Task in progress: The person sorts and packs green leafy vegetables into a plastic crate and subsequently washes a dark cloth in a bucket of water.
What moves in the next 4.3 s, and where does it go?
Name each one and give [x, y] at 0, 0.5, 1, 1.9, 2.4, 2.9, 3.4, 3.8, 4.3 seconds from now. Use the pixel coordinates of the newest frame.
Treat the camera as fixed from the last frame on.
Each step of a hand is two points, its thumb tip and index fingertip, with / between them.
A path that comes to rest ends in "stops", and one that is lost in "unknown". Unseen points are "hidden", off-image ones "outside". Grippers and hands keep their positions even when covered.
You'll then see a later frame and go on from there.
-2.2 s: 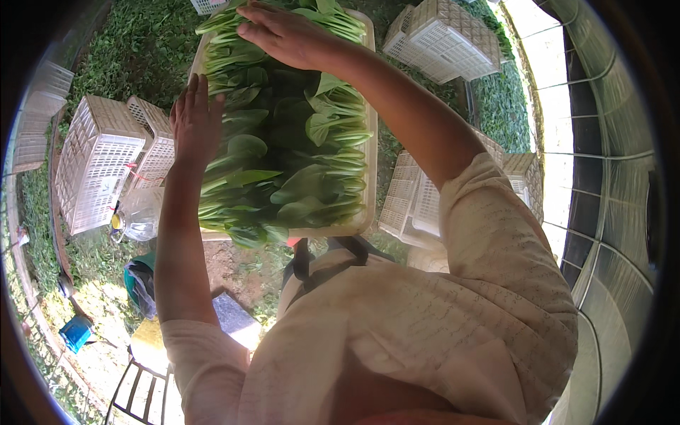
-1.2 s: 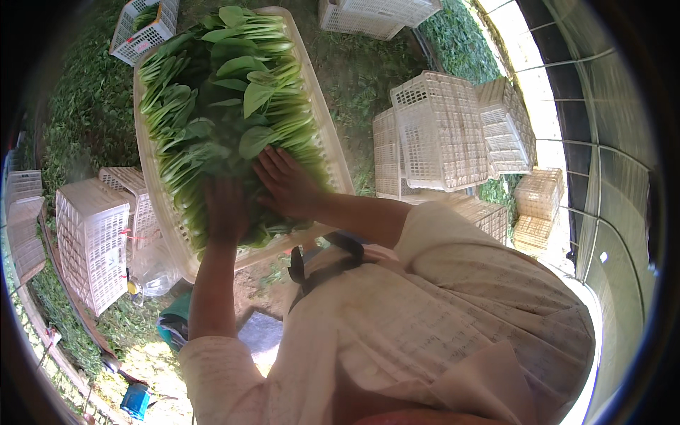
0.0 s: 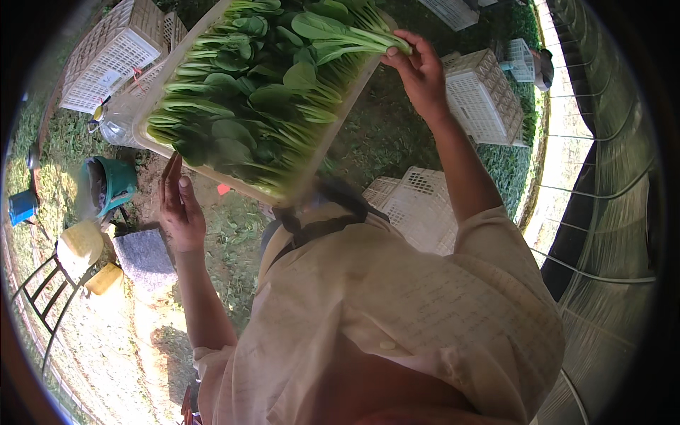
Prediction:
bok choy bunch: [351, 39] [440, 74] [408, 155] [324, 147] [411, 104] [473, 75] [453, 29] outside outside
left hand: [181, 178]/[178, 157] [285, 184]/[277, 167] [345, 161]/[345, 158] [325, 189]/[321, 190] [396, 104]/[396, 96] [473, 74]/[455, 57] [464, 38]/[449, 18] outside outside
right hand: [391, 53]/[394, 34] [468, 52]/[453, 40] [398, 135]/[394, 135] [324, 148]/[325, 145] [406, 105]/[410, 93] [474, 81]/[475, 53] [479, 20]/outside [420, 75]/[416, 77] [429, 20]/[428, 25]

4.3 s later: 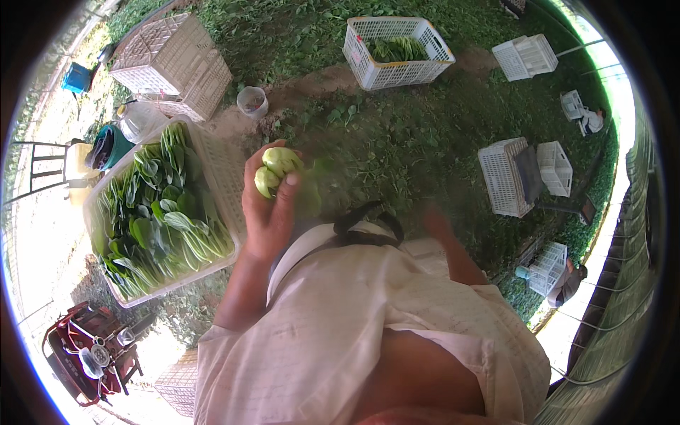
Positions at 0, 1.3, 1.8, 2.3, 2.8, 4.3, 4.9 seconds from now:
bok choy bunch: [276, 172] [291, 192] [287, 181] [257, 100] [241, 36] [232, 30] [229, 27]
small knife with wooden handle: hidden [244, 118] [243, 112] [240, 87] [217, 9] outside outside
left hand: [290, 175]/[273, 147] [297, 185]/[289, 191] [294, 174]/[284, 179] [257, 111]/[250, 91] [254, 34]/[245, 27] [249, 22]/[230, 20] [247, 19]/[227, 13]
right hand: [422, 208]/[422, 210] [249, 115]/[250, 115] [248, 116]/[251, 114] [252, 62]/[244, 68] [248, 6]/[226, 10] [268, 3]/outside [260, 4]/outside

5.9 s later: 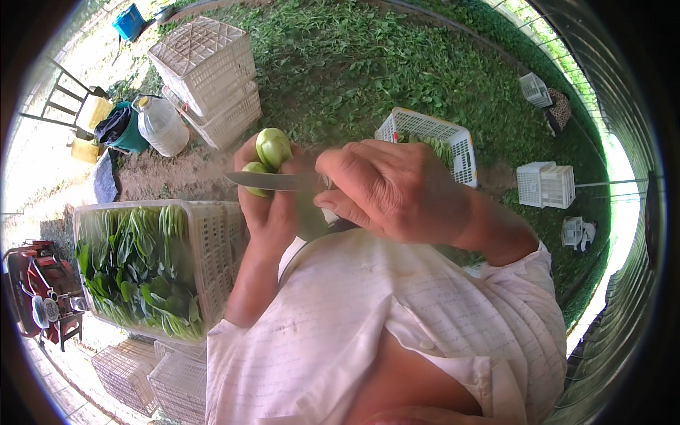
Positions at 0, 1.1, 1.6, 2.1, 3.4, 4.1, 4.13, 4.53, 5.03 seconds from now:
bok choy bunch: [267, 161] [278, 174] [241, 232] [139, 333] [132, 315] [130, 310] [130, 310] [130, 310] hidden
small knife with wooden handle: [297, 183] [316, 165] [409, 165] [382, 164] hidden [372, 160] [371, 161] [361, 175] [348, 192]
left hand: [289, 167]/[265, 136] [297, 174]/[274, 153] [251, 234]/[222, 227] [145, 333]/[131, 336] [149, 332]/[134, 331] [160, 325]/[145, 317] [160, 321]/[145, 312] [164, 321]/[150, 308] [128, 291]/[116, 294]
right hand: [327, 199]/[328, 164] [346, 193]/[352, 165] [409, 168]/[417, 169] [372, 185]/[380, 186] [352, 180]/[359, 180] [354, 184]/[360, 182] [354, 184]/[360, 182] [358, 193]/[364, 191] [350, 200]/[358, 199]

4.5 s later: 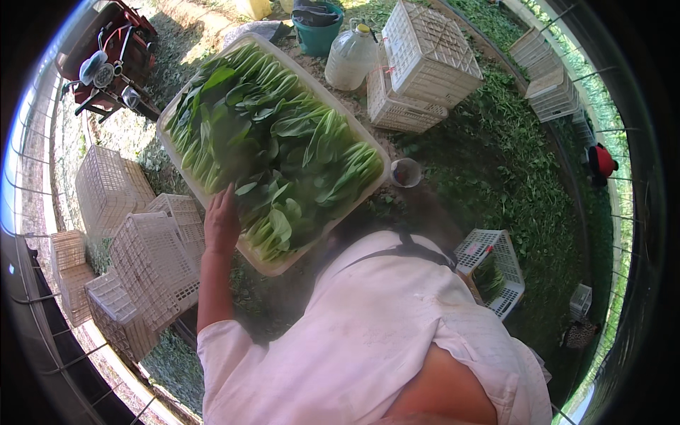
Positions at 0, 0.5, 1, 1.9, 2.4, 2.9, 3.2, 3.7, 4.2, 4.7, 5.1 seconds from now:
small knife with wooden handle: [462, 257] [444, 259] [442, 257] [438, 252] [445, 253] [431, 130] [395, 104] [433, 123] [505, 161] [481, 191] [467, 199]
bok choy bunch: hidden hidden hidden [251, 85] [244, 80] [278, 54] [375, 127] [403, 155] [469, 179] [454, 195] [444, 204]
loose green leaf with stalk: hidden hidden hidden hidden hidden [338, 82] [338, 82] [338, 82] [347, 80] [329, 58] hidden
left hand: [231, 207]/[232, 185] [224, 146]/[206, 134] [237, 147]/[218, 135] [265, 86]/[263, 77] [246, 76]/[245, 73] [257, 65]/[260, 56] [341, 134]/[345, 122] [378, 151]/[382, 145] [349, 123]/[355, 111] [327, 78]/[323, 65] [328, 130]/[322, 112]
right hand: [444, 264]/[447, 266] [441, 266]/[444, 270] [430, 277]/[432, 281] [439, 255]/[440, 265] [445, 254]/[446, 263] [422, 144]/[420, 136] [392, 128]/[391, 95] [422, 149]/[421, 135] [490, 170]/[492, 169] [470, 192]/[473, 187] [457, 200]/[461, 194]

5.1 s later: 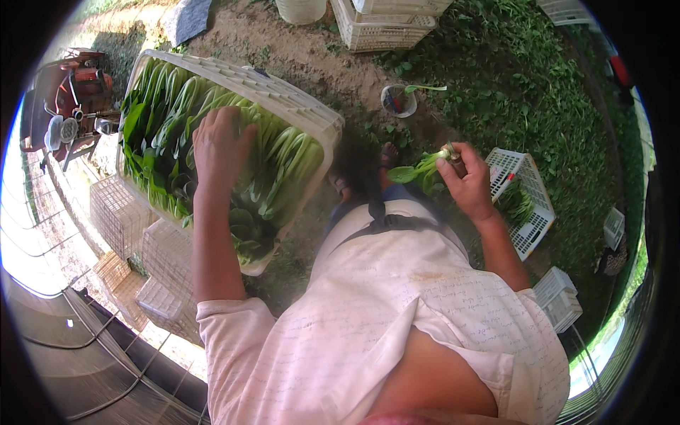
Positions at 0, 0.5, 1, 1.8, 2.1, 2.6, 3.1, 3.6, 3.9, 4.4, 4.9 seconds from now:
small knife with wooden handle: [454, 157] [445, 156] [444, 155] [297, 153] [265, 99] [261, 99] [258, 88] [244, 98] [428, 23] [439, 122] [401, 115]
bok choy bunch: [423, 168] [417, 171] [414, 169] [298, 199] [256, 232] [213, 297] [210, 291] [211, 285] [208, 278] [229, 246] [263, 234]
small green leaf: hidden hidden hidden hidden hidden hidden hidden [257, 110] [386, 45] hidden hidden
left hand: [249, 126]/[234, 109] [273, 139]/[268, 119] [272, 145]/[272, 123] [325, 211]/[279, 158] [277, 228]/[232, 198] [222, 285]/[186, 275] [216, 283]/[183, 270] [219, 276]/[184, 263] [222, 267]/[181, 254] [238, 239]/[198, 215] [275, 234]/[236, 208]
right hand: [440, 161]/[446, 151] [434, 166]/[440, 152] [431, 164]/[436, 150] [305, 200]/[306, 183] [268, 120]/[268, 100] [271, 105]/[257, 94] [275, 105]/[266, 100] [264, 110]/[264, 96] [413, 52]/[414, 47] [441, 131]/[438, 131] [404, 127]/[403, 121]

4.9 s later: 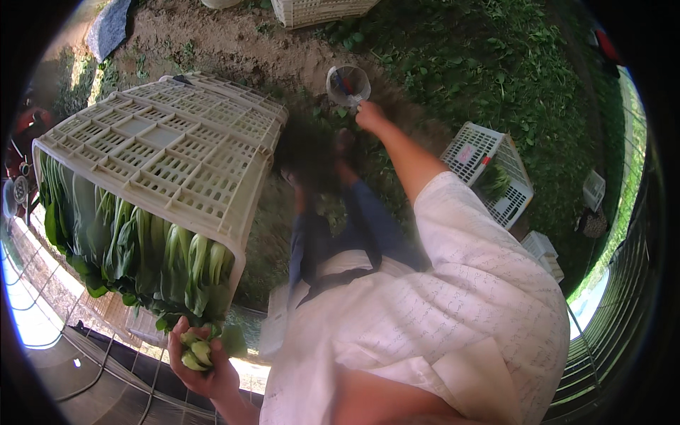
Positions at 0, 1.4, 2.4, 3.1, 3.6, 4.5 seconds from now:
bok choy bunch: [202, 348] [155, 353] [119, 286] [51, 265] [85, 186] [87, 191]
left hand: [213, 342]/[167, 331] [166, 342]/[126, 342] [123, 284]/[94, 270] [67, 253]/[37, 243] [91, 182]/[84, 165] [94, 268]/[79, 252]
right hand: [358, 114]/[357, 105] [141, 206]/[130, 199] [114, 202]/[96, 194] [107, 211]/[105, 188] [114, 214]/[103, 193] [107, 259]/[83, 230]

